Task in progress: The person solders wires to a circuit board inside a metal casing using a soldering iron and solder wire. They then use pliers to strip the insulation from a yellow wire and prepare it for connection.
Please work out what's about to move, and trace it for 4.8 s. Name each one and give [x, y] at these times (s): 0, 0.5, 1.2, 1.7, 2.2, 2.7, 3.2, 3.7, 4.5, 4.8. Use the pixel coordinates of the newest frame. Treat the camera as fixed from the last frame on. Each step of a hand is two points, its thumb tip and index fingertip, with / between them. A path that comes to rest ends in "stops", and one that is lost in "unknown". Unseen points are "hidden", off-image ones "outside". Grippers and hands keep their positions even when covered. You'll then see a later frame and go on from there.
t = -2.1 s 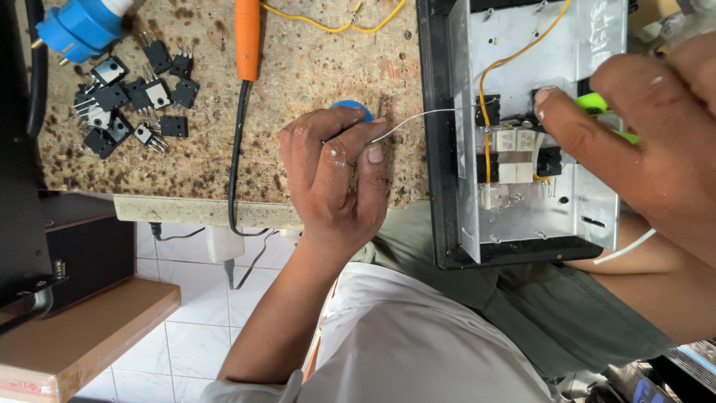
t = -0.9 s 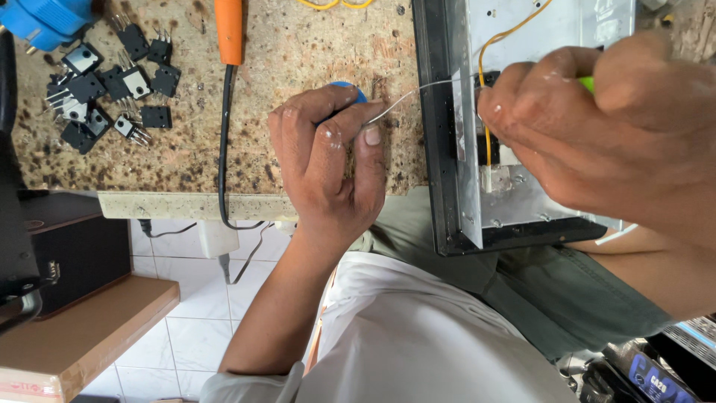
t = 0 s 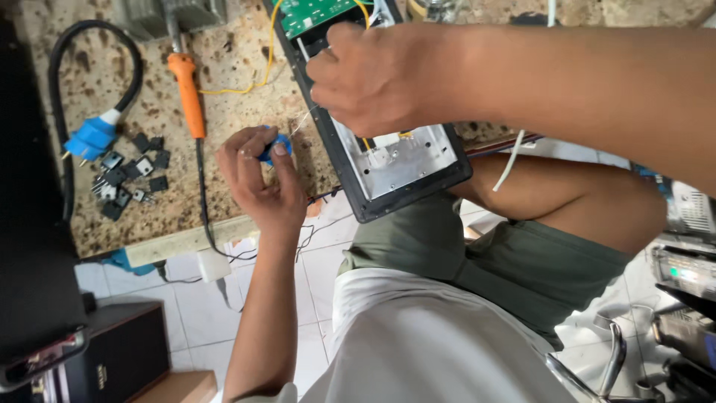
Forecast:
green-handled cutting pliers: [379, 115] [419, 165] [386, 90] [380, 104] [375, 117] [382, 120] [535, 80] [482, 59] stops
blue solder wire spool: [275, 148] [263, 136] stops
left hand: [271, 145]/[275, 137] [346, 244]/[356, 215] [398, 235]/[377, 190] [428, 223]/[375, 168] [433, 219]/[375, 166] [442, 232]/[370, 177] [361, 238]/[357, 242] [366, 221]/[360, 217] [346, 231]/[376, 229] [339, 227]/[337, 235]
right hand: [340, 87]/[366, 88] [427, 183]/[411, 173] [374, 115]/[395, 120] [373, 135]/[394, 125] [381, 122]/[404, 136] [383, 125]/[406, 154] [517, 98]/[523, 45] [406, 221]/[407, 163] [363, 250]/[365, 240] [362, 277]/[358, 265]

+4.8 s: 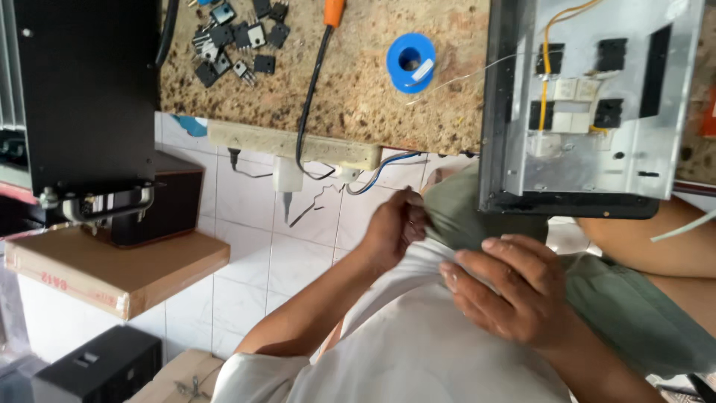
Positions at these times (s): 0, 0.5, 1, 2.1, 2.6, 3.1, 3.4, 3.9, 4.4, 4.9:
black and metal casing with circuit board: [587, 50] [587, 50] [585, 33] outside outside outside outside [675, 25] [564, 83] [555, 61]
blue solder wire spool: [411, 63] [411, 63] [409, 78] [378, 72] stops
left hand: [417, 198]/[411, 206] [443, 239]/[449, 234] [397, 74]/[411, 68] [422, 29]/outside outside unknown
right hand: [450, 284]/[448, 269] outside [624, 116]/[614, 80] outside [579, 139]/outside [636, 173]/outside [646, 213]/outside [625, 202]/outside [588, 199]/[613, 126] [582, 166]/[610, 81]

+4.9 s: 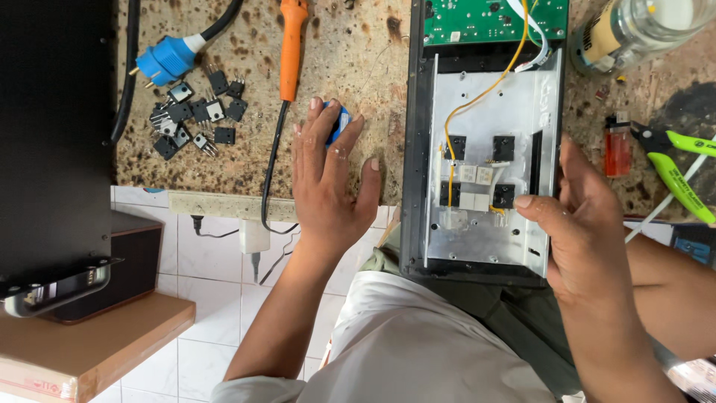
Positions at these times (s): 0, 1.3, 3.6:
left hand: [368, 160]/[362, 125] [377, 161]/[369, 124] [401, 241]/[387, 211]
right hand: [521, 201]/[532, 128] [576, 161]/[580, 144] [621, 100]/[596, 127]

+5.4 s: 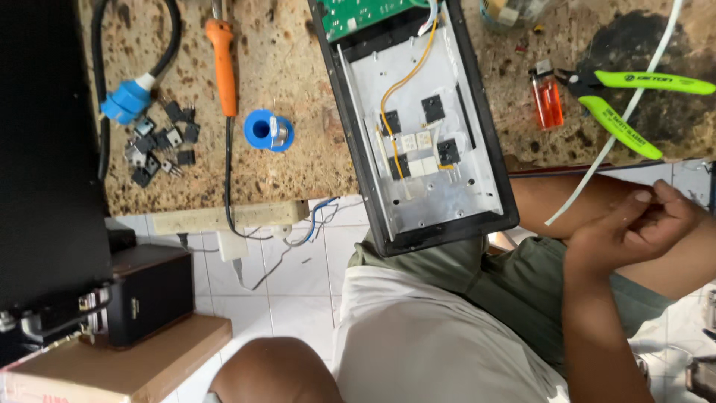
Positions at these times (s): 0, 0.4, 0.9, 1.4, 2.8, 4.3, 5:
long yellow wire: [426, 50] [426, 50] [426, 50] [426, 50] [426, 50] [426, 50] outside
left hand: [391, 360]/[382, 332] [437, 194]/[427, 145] [430, 190]/[431, 150] [393, 168]/[402, 140] [314, 130]/[307, 109] [313, 139]/[309, 114] outside
right hand: [650, 199]/[658, 190] [632, 190]/[642, 182] [631, 190]/[636, 182] [631, 184]/[606, 190] [639, 192]/[643, 184] [609, 136]/[606, 108] [610, 138]/[607, 114]

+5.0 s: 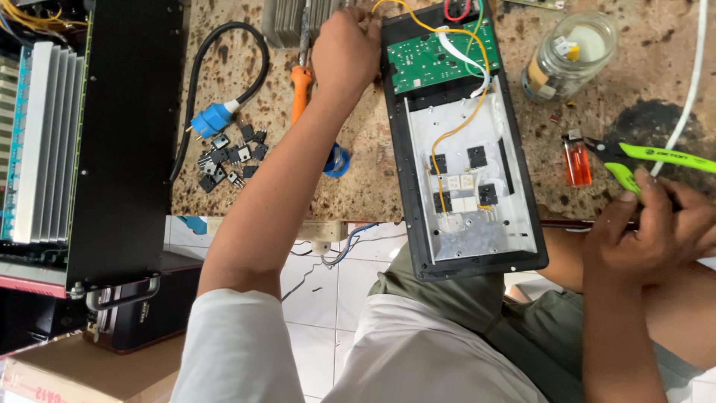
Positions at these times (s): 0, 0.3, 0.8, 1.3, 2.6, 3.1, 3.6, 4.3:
long yellow wire: [479, 43] [476, 44] [494, 44] [479, 39] [429, 81] [427, 82] [426, 96] [433, 96]
left hand: [371, 21]/[367, 19] [364, 11]/[357, 28] [343, 1]/[343, 37] [365, 53]/[348, 30] unknown
right hand: [639, 194]/[636, 174] [645, 202]/[636, 176] [645, 196]/[640, 176] [647, 197]/[639, 175] [455, 146]/[430, 124] [453, 146]/[431, 135] [457, 142]/[439, 140] [451, 146]/[432, 128]

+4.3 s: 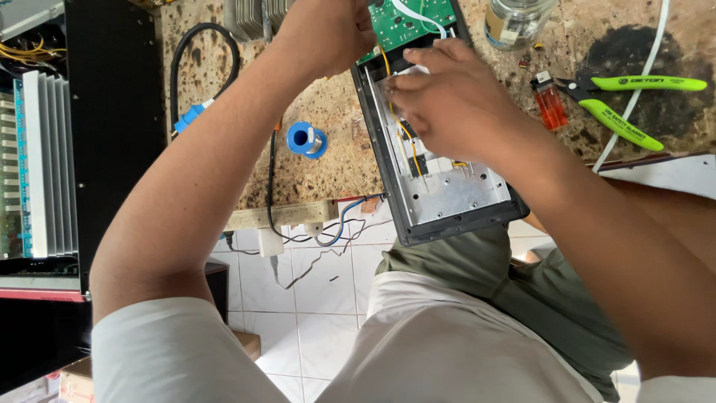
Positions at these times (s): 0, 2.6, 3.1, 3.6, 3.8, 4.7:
green-handled cutting pliers: [606, 96] hidden hidden hidden [538, 126] [345, 247]
long yellow wire: [386, 62] [385, 55] [404, 55] [407, 88] stops
short yellow wire piece: hidden hidden hidden [268, 38] [238, 50] [239, 216]
left hand: [363, 33]/[343, 44] [356, 15]/[352, 23] [359, 10]/[345, 24] outside/[259, 13] outside/[198, 60] [188, 253]/[180, 256]

